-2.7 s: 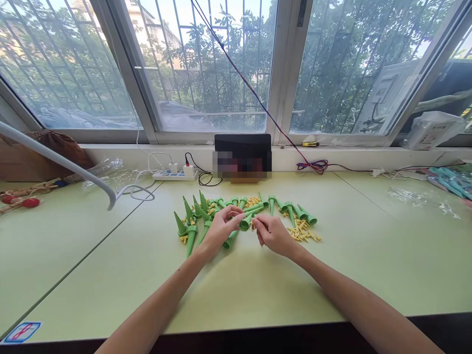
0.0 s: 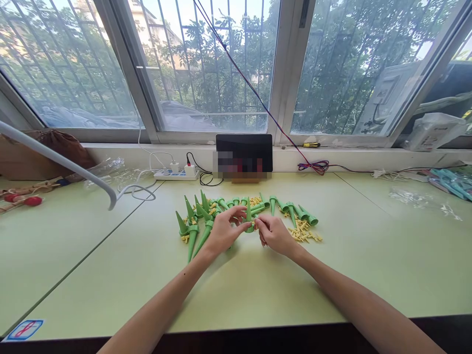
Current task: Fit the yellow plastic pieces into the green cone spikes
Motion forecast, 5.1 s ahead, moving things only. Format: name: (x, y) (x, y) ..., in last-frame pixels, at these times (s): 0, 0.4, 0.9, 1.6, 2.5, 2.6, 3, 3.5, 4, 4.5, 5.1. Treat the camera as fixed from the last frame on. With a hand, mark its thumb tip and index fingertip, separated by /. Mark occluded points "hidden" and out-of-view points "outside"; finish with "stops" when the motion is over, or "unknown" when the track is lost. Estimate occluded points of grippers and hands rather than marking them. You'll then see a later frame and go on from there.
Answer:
left hand: (253, 222)/(249, 211) (251, 223)/(248, 229) (252, 218)/(258, 217) (254, 220)/(250, 219) (256, 221)/(251, 222) (256, 221)/(251, 222) (258, 224)/(250, 224) (256, 220)/(251, 217) (249, 210)/(248, 221) (251, 213)/(250, 222) (253, 217)/(253, 214)

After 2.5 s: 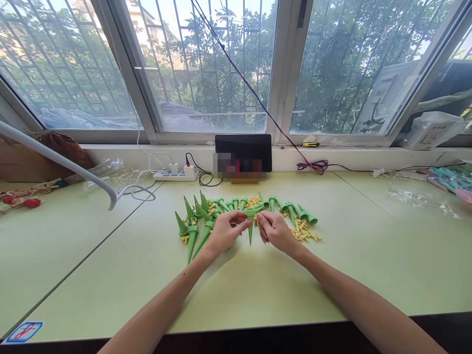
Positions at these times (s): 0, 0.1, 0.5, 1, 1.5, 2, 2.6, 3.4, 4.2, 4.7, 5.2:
green cone spike: (251, 225) (251, 225) (250, 223) (251, 217) stops
left hand: (256, 221)/(251, 222) (256, 221)/(251, 222) (257, 224)/(250, 224) (255, 220)/(250, 217) (249, 210)/(248, 221) (250, 213)/(249, 222) (253, 217)/(253, 215) (254, 219)/(254, 219) stops

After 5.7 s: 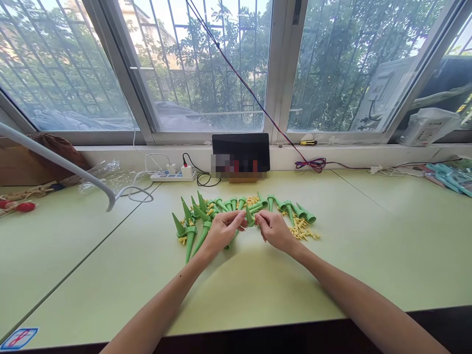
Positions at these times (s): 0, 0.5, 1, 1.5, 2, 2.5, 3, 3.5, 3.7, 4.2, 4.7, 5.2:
green cone spike: (250, 217) (250, 218) (250, 218) (251, 221) (250, 225) (249, 226) (247, 227) (247, 227) (247, 226) (248, 221) stops
left hand: (248, 214)/(250, 225) (248, 214)/(254, 220) (249, 217)/(254, 217) (251, 219)/(254, 217) (252, 222)/(250, 216) (254, 225)/(247, 213) (252, 227)/(245, 211) (251, 226)/(248, 211) (251, 226)/(248, 210) (249, 225)/(248, 212) (248, 224)/(249, 210) (244, 225)/(252, 218)

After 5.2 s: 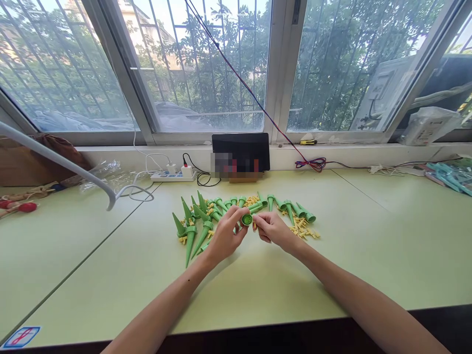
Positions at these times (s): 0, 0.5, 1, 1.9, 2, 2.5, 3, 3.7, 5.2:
green cone spike: (247, 219) (246, 224) (248, 218) (250, 220) (252, 220) (252, 217) (252, 226) (254, 217) (251, 230)
small yellow plastic valve: (254, 224) (254, 225) (256, 221) (256, 226) (257, 226) (258, 213) (257, 219) (260, 223) (255, 220)
left hand: (244, 224)/(252, 217) (240, 226)/(252, 221) (245, 213)/(244, 212) (250, 225)/(252, 220) (251, 226)/(255, 221) (250, 214)/(248, 228) (255, 225)/(248, 232) (251, 224)/(251, 228) (256, 223)/(247, 232)

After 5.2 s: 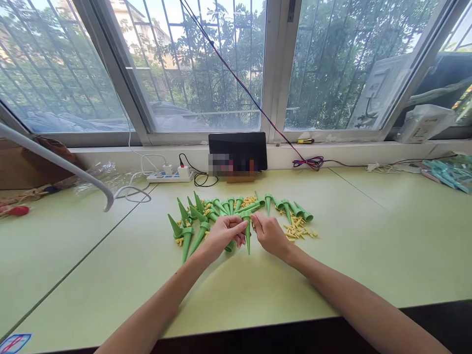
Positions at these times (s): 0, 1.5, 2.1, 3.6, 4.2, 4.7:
small yellow plastic valve: (253, 220) hidden (258, 232) stops
left hand: (253, 224)/(244, 233) (244, 219)/(242, 227) (239, 212)/(233, 229) (243, 217)/(234, 233) stops
right hand: (251, 217)/(256, 229) (249, 227)/(256, 232) (272, 201)/(274, 208) (279, 222)/(286, 227) (281, 217)/(281, 223) (272, 219)/(275, 224)

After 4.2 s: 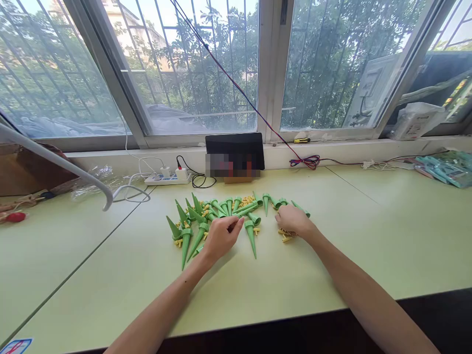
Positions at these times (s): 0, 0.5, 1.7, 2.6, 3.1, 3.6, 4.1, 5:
small yellow plastic valve: hidden hidden (248, 221) (249, 223) (248, 221) (259, 205) (257, 207) (254, 209)
left hand: (243, 220)/(234, 235) (244, 220)/(232, 234) (248, 228)/(251, 228) (249, 226)/(250, 230) (247, 223)/(248, 229) (249, 226)/(248, 231) (256, 241)/(261, 231) (251, 234)/(255, 225)
right hand: (279, 217)/(280, 222) (270, 219)/(274, 223) (249, 223)/(252, 224) (248, 220)/(251, 222) (248, 219)/(251, 224) (258, 204)/(260, 211) (257, 206)/(258, 212) (255, 210)/(256, 214)

